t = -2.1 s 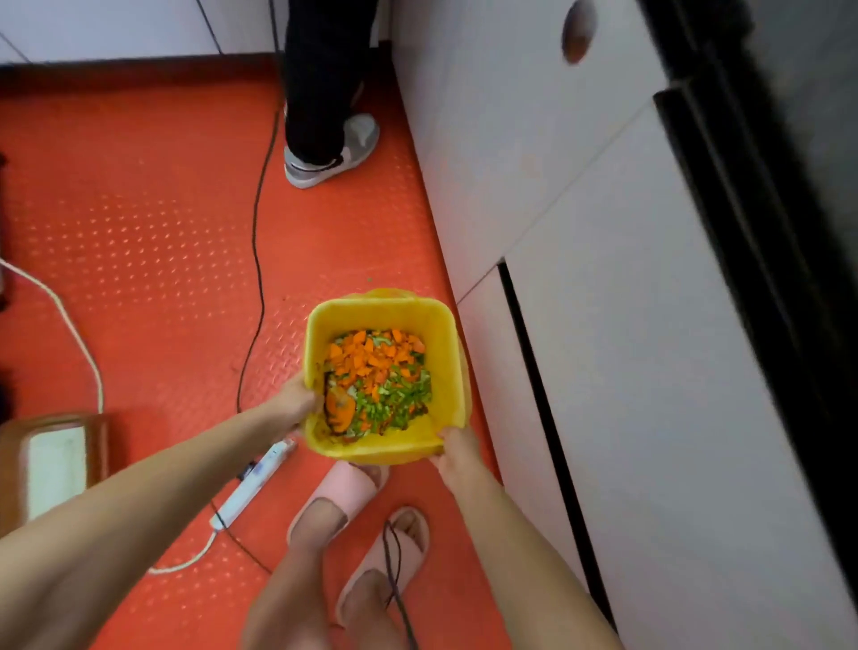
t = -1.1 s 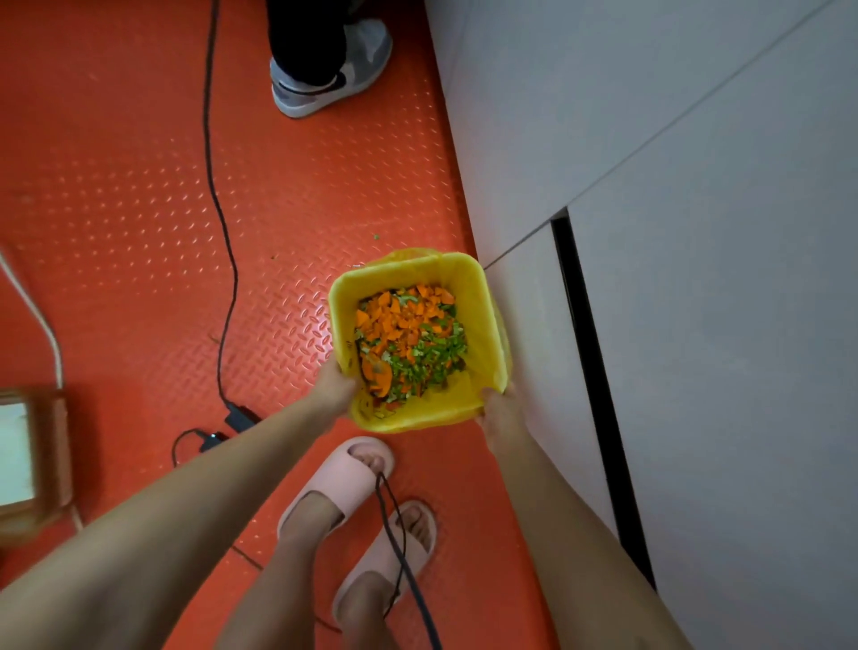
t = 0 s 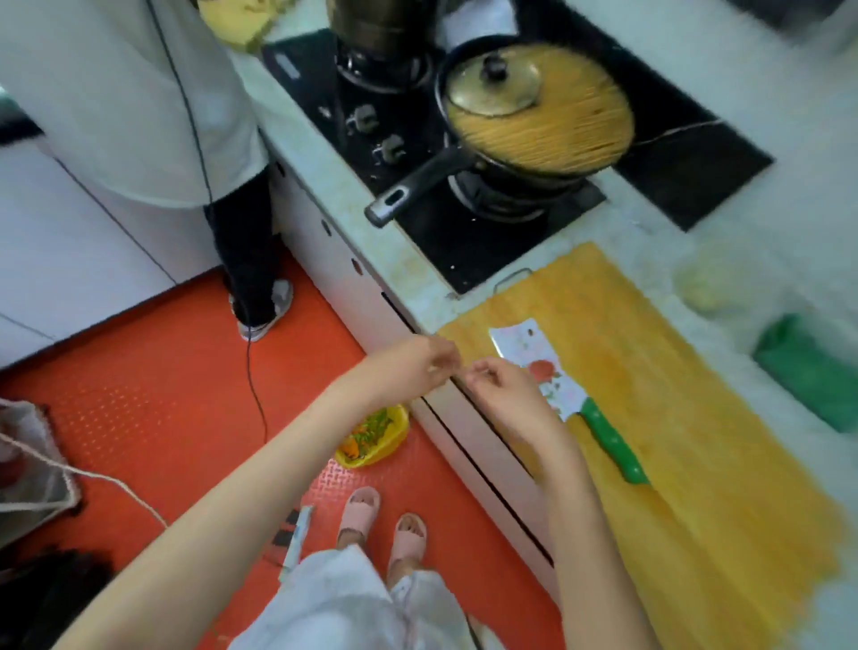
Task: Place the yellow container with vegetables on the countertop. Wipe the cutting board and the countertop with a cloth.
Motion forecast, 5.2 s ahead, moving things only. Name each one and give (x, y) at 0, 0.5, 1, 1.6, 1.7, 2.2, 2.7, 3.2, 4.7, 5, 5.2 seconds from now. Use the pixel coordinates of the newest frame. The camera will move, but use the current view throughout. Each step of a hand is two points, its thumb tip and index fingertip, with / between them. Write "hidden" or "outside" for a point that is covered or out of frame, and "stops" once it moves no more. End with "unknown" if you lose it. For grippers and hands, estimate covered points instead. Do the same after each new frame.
floral cleaver with green handle: (559, 390) (581, 407) (714, 492) (755, 491) stops
large wooden cutting board: (650, 449) (650, 449) (624, 428) (655, 403) (662, 402) (651, 417) stops
green cloth: (808, 371) (808, 371) (808, 371) (808, 371) (808, 371) (808, 371) (818, 374) (671, 344) (508, 373) (607, 292) (522, 296)
left hand: (441, 369)/(457, 364) (613, 394)/(629, 404) (545, 490)/(596, 468) (591, 456)/(633, 438) (599, 456)/(643, 436) (715, 390)/(721, 364) (725, 377)/(733, 325) (601, 306)/(612, 280) (448, 276)/(469, 267) (484, 305)/(477, 277) (497, 349)/(465, 283)
right hand: (466, 374)/(462, 379) (614, 446)/(634, 427) (678, 556)/(722, 568) (634, 537)/(713, 529) (643, 535)/(721, 529) (831, 467)/(839, 453) (832, 390)/(850, 377) (688, 371)/(718, 353) (518, 363)/(509, 330) (604, 268)/(625, 262) (516, 283)/(529, 263)

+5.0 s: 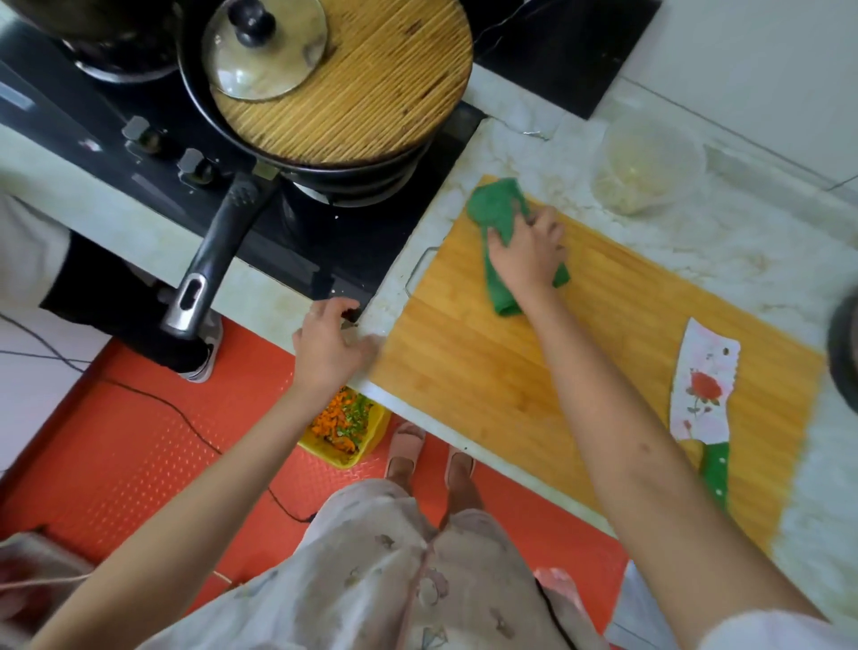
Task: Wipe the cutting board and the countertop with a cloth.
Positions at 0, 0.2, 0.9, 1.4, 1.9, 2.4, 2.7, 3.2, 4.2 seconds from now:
floral cleaver with green handle: (705, 410) (705, 410) (705, 410) (705, 410) (705, 410) (705, 410) (699, 411) (813, 455) (806, 502)
green cloth: (509, 244) (420, 290) (526, 302) (600, 296) (514, 407) (520, 415) (534, 415) (680, 345) (661, 380)
left hand: (375, 337)/(356, 305) (407, 381)/(346, 320) (396, 381)/(400, 314) (393, 375)/(406, 310) (392, 379)/(402, 310) (506, 377)/(499, 328) (584, 437)/(531, 356) (713, 397)/(682, 321) (690, 419)/(667, 376)
right hand: (492, 232)/(515, 209) (400, 294)/(408, 260) (508, 294)/(516, 267) (592, 285)/(616, 260) (505, 415)/(493, 371) (509, 409)/(530, 364) (691, 449)/(731, 447) (795, 486)/(785, 472) (810, 549)/(802, 534)

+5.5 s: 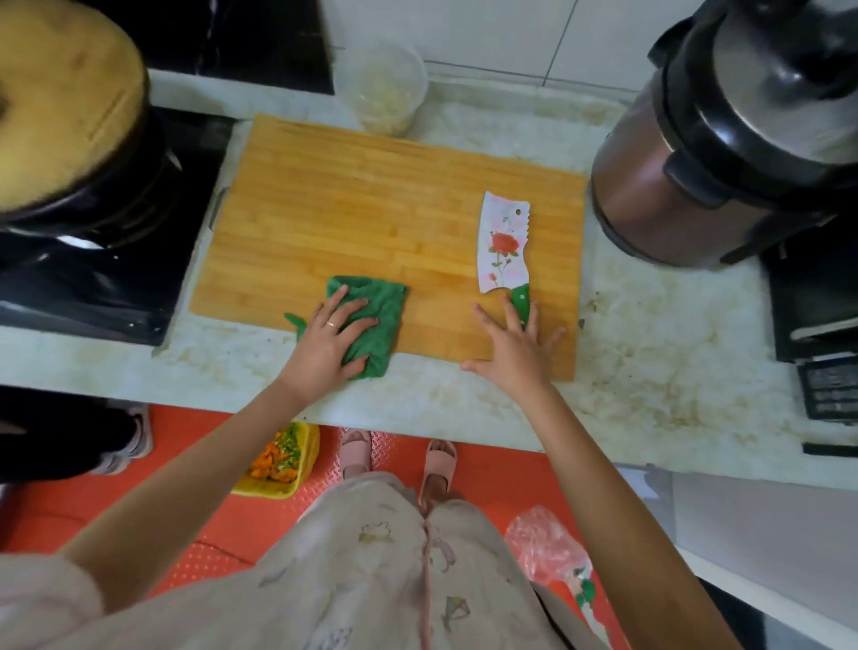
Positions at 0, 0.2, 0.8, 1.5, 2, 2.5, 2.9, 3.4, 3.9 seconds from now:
green cloth: (361, 326) (232, 341) (362, 384) (417, 409) (649, 455) (609, 396) (612, 356) (616, 312) (660, 304)
left hand: (367, 355)/(370, 320) (256, 365)/(229, 330) (364, 419)/(372, 391) (439, 439)/(438, 405) (643, 475)/(653, 446) (599, 365)/(616, 344) (544, 346)/(543, 299) stops
right hand: (459, 363)/(477, 301) (414, 344)/(420, 288) (406, 318)/(405, 278) (508, 343)/(490, 335) (703, 482)/(695, 462) (629, 428)/(640, 379) (598, 354)/(630, 324) (595, 321)/(618, 282) (672, 310)/(667, 267)

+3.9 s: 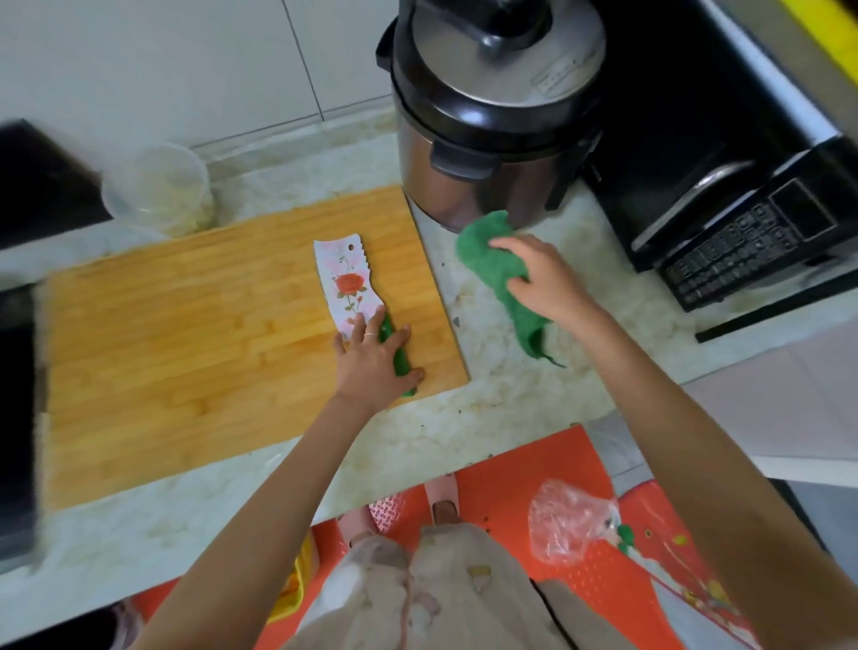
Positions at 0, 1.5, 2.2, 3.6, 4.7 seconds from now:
large wooden cutting board: (241, 342) (241, 342) (241, 342) (245, 440) (228, 396)
green cloth: (504, 279) (595, 311) (381, 361) (317, 336) (78, 296)
left hand: (422, 369)/(406, 322) (391, 411)/(366, 309) (315, 413)/(286, 416) (169, 495)/(77, 438) (160, 435)/(118, 384)
right hand: (516, 281)/(494, 243) (576, 312)/(583, 264) (379, 337)/(370, 296) (329, 308)/(331, 297) (52, 315)/(80, 281)

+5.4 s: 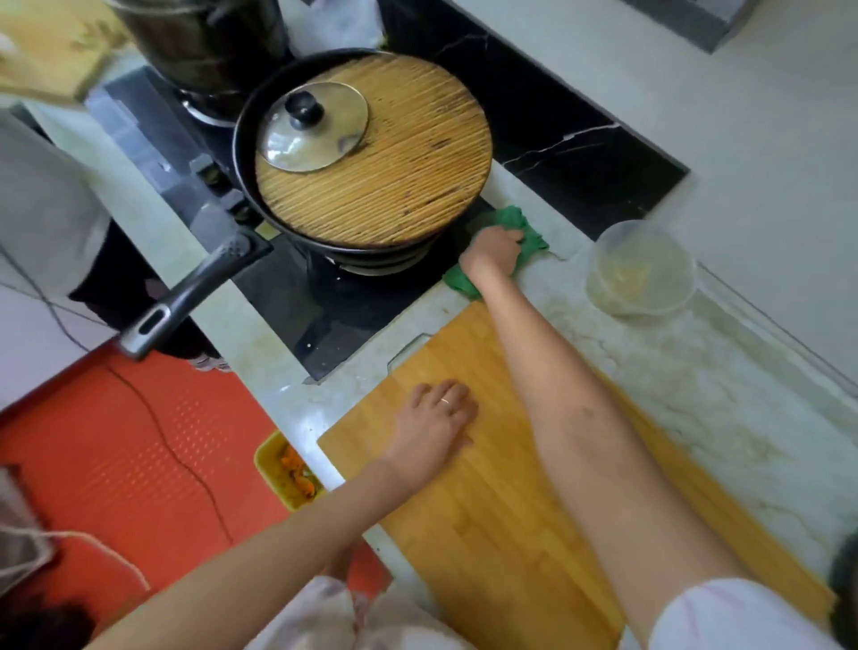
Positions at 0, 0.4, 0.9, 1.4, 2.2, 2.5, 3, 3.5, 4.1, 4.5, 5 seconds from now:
green cloth: (499, 249) (439, 297) (408, 309) (260, 439) (194, 460) (164, 476) (262, 425) (470, 424) (522, 457) (671, 530) outside
left hand: (458, 467)/(466, 423) (404, 494)/(412, 428) (361, 517)/(373, 461) (353, 548)/(355, 507) (119, 533)/(152, 517) (109, 509)/(131, 485) (202, 464)/(255, 394) (475, 420)/(511, 332) (522, 436)/(530, 381) (649, 433)/(679, 413) (768, 353)/(785, 351)
right hand: (476, 247)/(499, 235) (420, 283)/(432, 286) (390, 304)/(400, 303) (254, 418)/(277, 410) (214, 459)/(188, 443) (208, 451)/(181, 437) (312, 420)/(285, 409) (554, 449)/(549, 350) (630, 464)/(644, 430) (698, 504)/(753, 448) outside

